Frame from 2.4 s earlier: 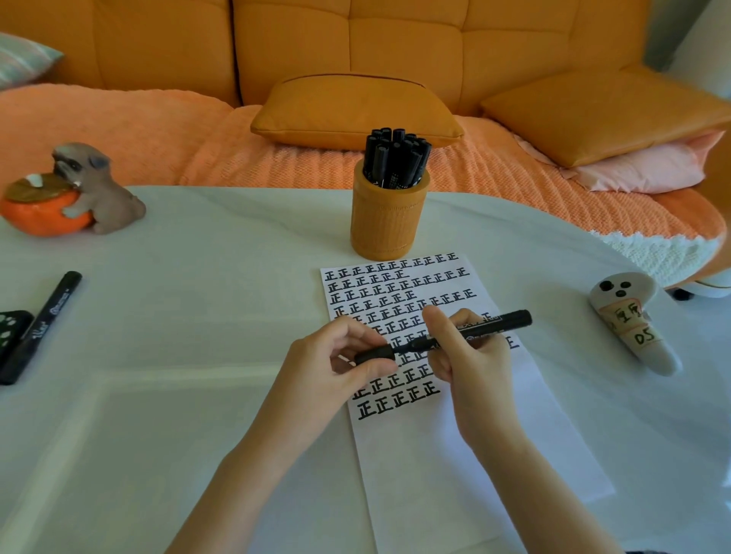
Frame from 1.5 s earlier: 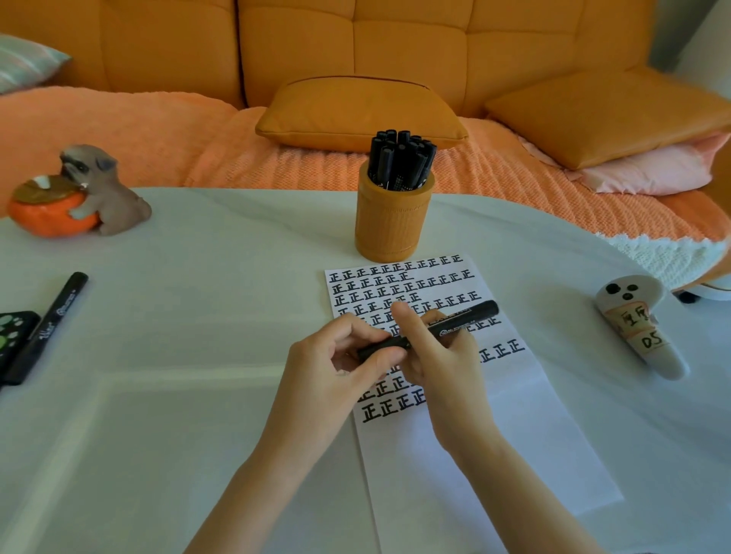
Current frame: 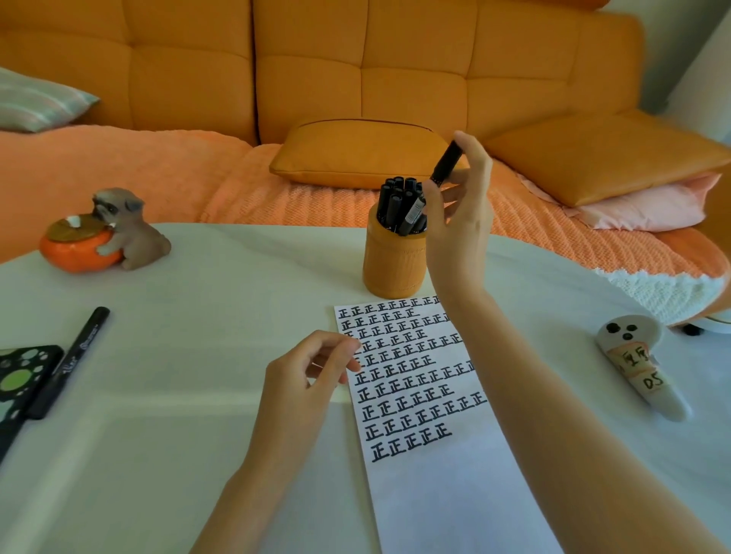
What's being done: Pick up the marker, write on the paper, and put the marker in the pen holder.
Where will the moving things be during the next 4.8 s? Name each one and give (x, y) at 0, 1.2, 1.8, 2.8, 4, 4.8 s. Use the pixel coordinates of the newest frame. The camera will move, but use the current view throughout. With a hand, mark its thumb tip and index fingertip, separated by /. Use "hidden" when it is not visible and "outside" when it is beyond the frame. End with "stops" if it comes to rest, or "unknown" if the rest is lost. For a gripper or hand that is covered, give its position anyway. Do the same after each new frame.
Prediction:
black marker: (429, 188) (416, 208) (415, 210) hidden hidden hidden
black marker: (70, 361) (70, 361) (70, 361) (68, 346) (292, 372) (371, 390)
left hand: (353, 343)/(361, 350) (333, 341)/(346, 347) (332, 343)/(345, 349) (101, 375)/(98, 347) (272, 379)/(288, 371) (358, 397)/(365, 415)
right hand: (433, 182)/(456, 139) (407, 211)/(412, 190) (408, 222)/(411, 200) (284, 341)/(269, 331) (303, 335)/(308, 360) (377, 356)/(378, 383)

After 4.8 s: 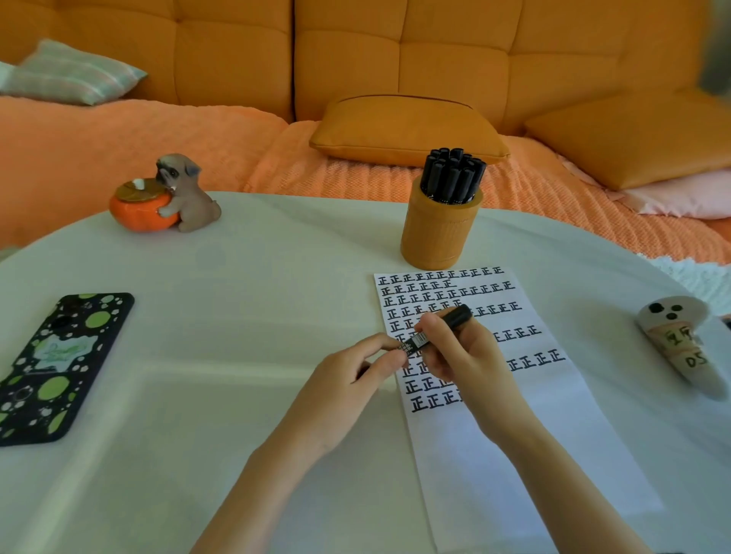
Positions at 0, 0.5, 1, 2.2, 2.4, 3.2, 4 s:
black marker: (419, 340) (488, 345) (560, 361) (562, 367) stops
left hand: (406, 347)/(410, 365) (404, 354)/(425, 352) (415, 386)/(411, 369) (416, 383)/(414, 372) stops
right hand: (423, 313)/(422, 339) (461, 324)/(460, 331) (505, 333)/(533, 370) (520, 346)/(538, 379) (522, 349)/(542, 378) (522, 364)/(546, 382) (526, 357)/(540, 383)

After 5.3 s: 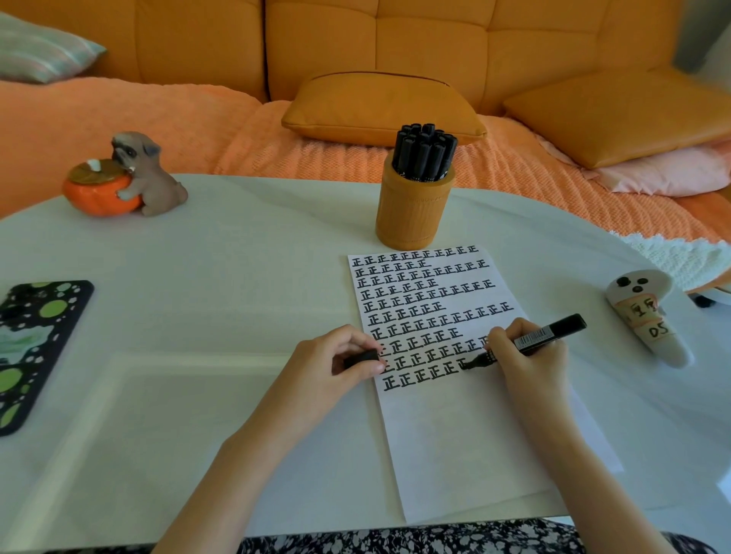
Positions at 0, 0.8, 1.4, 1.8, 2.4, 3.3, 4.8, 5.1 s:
black marker: (524, 344) (523, 344) (532, 343) (539, 332) (448, 318) (420, 321) (459, 147) (482, 49)
left hand: (387, 364)/(386, 351) (387, 364)/(386, 352) (387, 365)/(386, 352) (386, 356)/(390, 341) (391, 355)/(380, 338) (392, 350)/(384, 339) (396, 218)/(398, 210) (409, 176)/(409, 147)
right hand: (493, 338)/(510, 359) (492, 336)/(506, 360) (501, 340)/(514, 357) (502, 302)/(515, 334) (416, 293)/(444, 324) (396, 308)/(417, 333) (455, 144)/(502, 80) (484, 40)/outside

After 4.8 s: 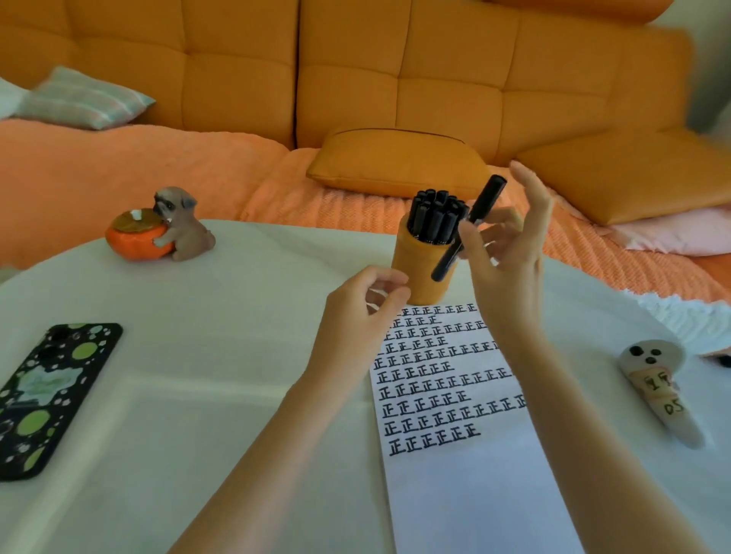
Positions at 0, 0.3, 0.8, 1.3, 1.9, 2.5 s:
black marker: (469, 227) (492, 140) (470, 152) (456, 155) (441, 179) (436, 197)
left hand: (408, 287)/(410, 279) (422, 243)/(423, 216) (432, 238)/(435, 203) (430, 242)/(436, 204) (428, 242)/(432, 207) (426, 237)/(429, 199)
right hand: (466, 223)/(509, 173) (494, 132)/(534, 85) (471, 146)/(497, 100) (456, 152)/(471, 108) (452, 157)/(443, 152) (454, 188)/(440, 178)

